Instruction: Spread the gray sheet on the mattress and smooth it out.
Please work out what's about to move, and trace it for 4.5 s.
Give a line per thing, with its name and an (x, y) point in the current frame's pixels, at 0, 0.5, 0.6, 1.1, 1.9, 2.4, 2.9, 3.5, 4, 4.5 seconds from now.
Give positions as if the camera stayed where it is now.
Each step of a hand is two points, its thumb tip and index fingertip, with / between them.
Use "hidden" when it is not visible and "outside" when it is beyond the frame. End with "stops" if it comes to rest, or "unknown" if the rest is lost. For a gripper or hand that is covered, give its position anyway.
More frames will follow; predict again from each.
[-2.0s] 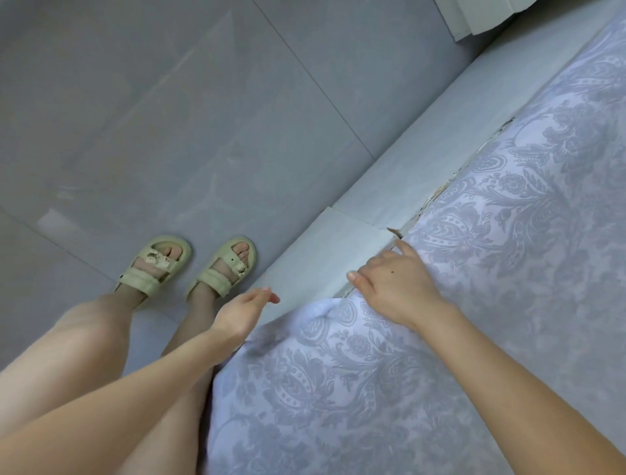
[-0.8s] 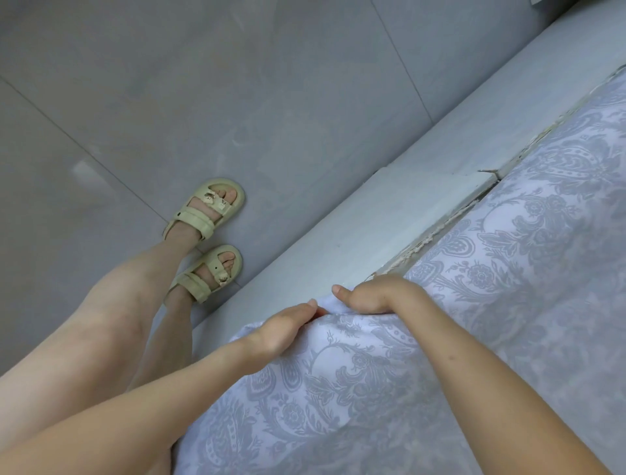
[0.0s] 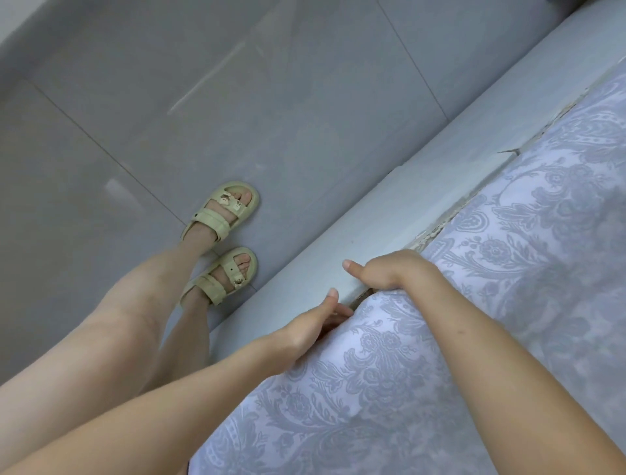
gray floral bed sheet: (509, 304) (516, 307) (504, 311) (401, 400) outside (376, 428) outside outside outside outside
left hand: (333, 289)/(355, 322) (339, 298)/(348, 328) (311, 301)/(329, 331) (184, 355)/(203, 375) (243, 419)/(268, 435) (171, 375)/(190, 408) (126, 425)/(142, 450) outside (120, 471)/outside outside
right hand: (343, 259)/(365, 279) (374, 266)/(399, 280) (374, 263)/(398, 281) (257, 348)/(291, 355) (259, 371)/(292, 383) (237, 374)/(272, 368) (156, 439)/(174, 446) (128, 465)/(178, 449) (153, 454)/(196, 437) outside/(216, 458)

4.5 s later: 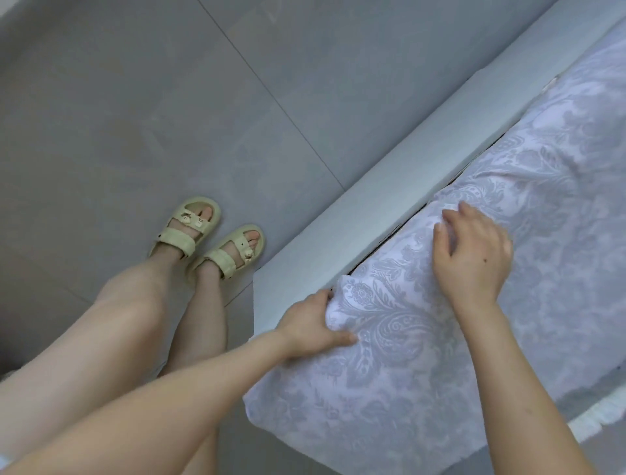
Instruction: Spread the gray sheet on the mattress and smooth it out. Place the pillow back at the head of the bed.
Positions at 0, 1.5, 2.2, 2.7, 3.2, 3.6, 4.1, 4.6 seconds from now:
gray floral bed sheet: (440, 323) (487, 380) outside stops
left hand: (358, 334)/(335, 292) (261, 356)/(244, 377) unknown
right hand: (445, 225)/(447, 216) (296, 417)/(285, 423) outside outside outside outside outside outside

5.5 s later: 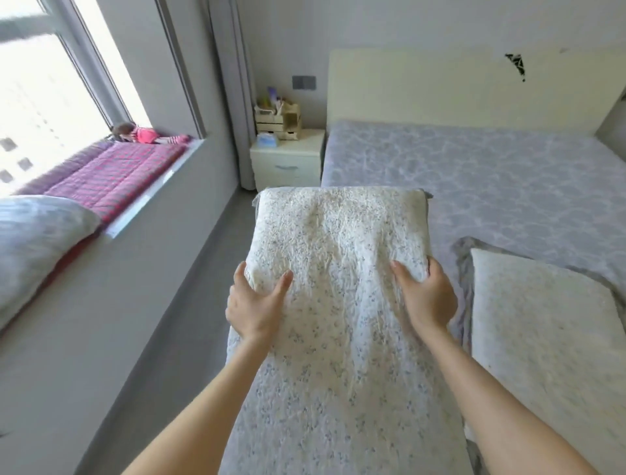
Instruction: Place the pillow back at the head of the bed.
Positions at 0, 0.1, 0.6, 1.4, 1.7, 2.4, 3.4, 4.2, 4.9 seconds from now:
white floral pillow with gray ruffle: (342, 333) (299, 335) (213, 298) (248, 173) (284, 155) (357, 148) (398, 147) stops
left hand: (290, 269)/(243, 260) (232, 271)/(187, 262) (136, 234)/(112, 232) (213, 109)/(202, 108) (263, 90)/(257, 87) (356, 85)/(353, 82) (402, 112)/(410, 110) (410, 179)/(426, 181) (329, 254)/(323, 254)
right hand: (395, 257)/(426, 254) (342, 253)/(375, 250) (229, 219)/(256, 226) (259, 113)/(271, 123) (295, 96)/(315, 98) (377, 95)/(391, 101) (399, 122)/(401, 128) (375, 210)/(376, 223) (232, 279)/(236, 280)

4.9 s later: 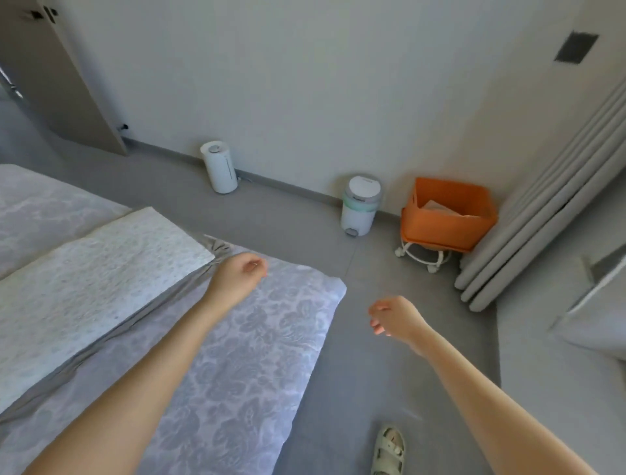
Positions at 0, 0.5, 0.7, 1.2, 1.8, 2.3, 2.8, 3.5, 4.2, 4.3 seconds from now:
white floral pillow with gray ruffle: (88, 299) (88, 299) (88, 299) (88, 299) (88, 299) (88, 299) (116, 297) (33, 194) outside outside
left hand: (263, 265)/(268, 272) (352, 155)/(353, 158) (344, 119)/(345, 122) (271, 100)/(276, 100) (173, 180)/(174, 191) (92, 262)/(98, 286) (80, 291)/(87, 319) outside outside outside
right hand: (376, 314)/(371, 324) (415, 191)/(409, 202) (394, 158)/(392, 168) (306, 110)/(312, 110) (183, 137)/(193, 140) (86, 207)/(84, 211) (69, 257)/(53, 253) outside outside outside

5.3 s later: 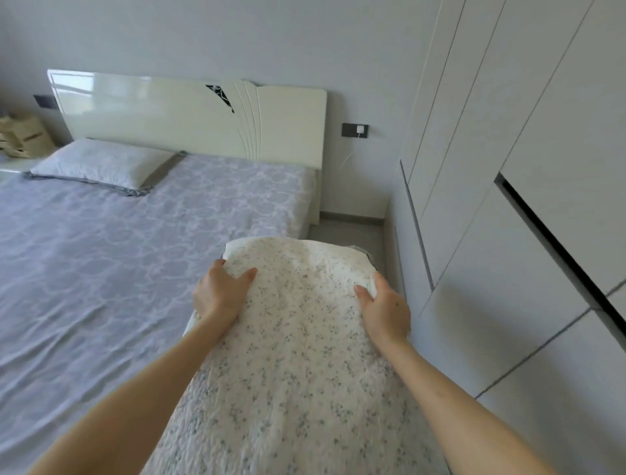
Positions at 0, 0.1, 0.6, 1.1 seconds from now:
white floral pillow with gray ruffle: (298, 353) (304, 309) (318, 198) (283, 163)
left hand: (253, 263)/(224, 257) (262, 234)/(236, 232) (282, 152)/(261, 157) (246, 132)/(231, 140)
right hand: (360, 282)/(377, 268) (357, 248)/(372, 236) (344, 152)/(351, 146) (291, 124)/(293, 119)

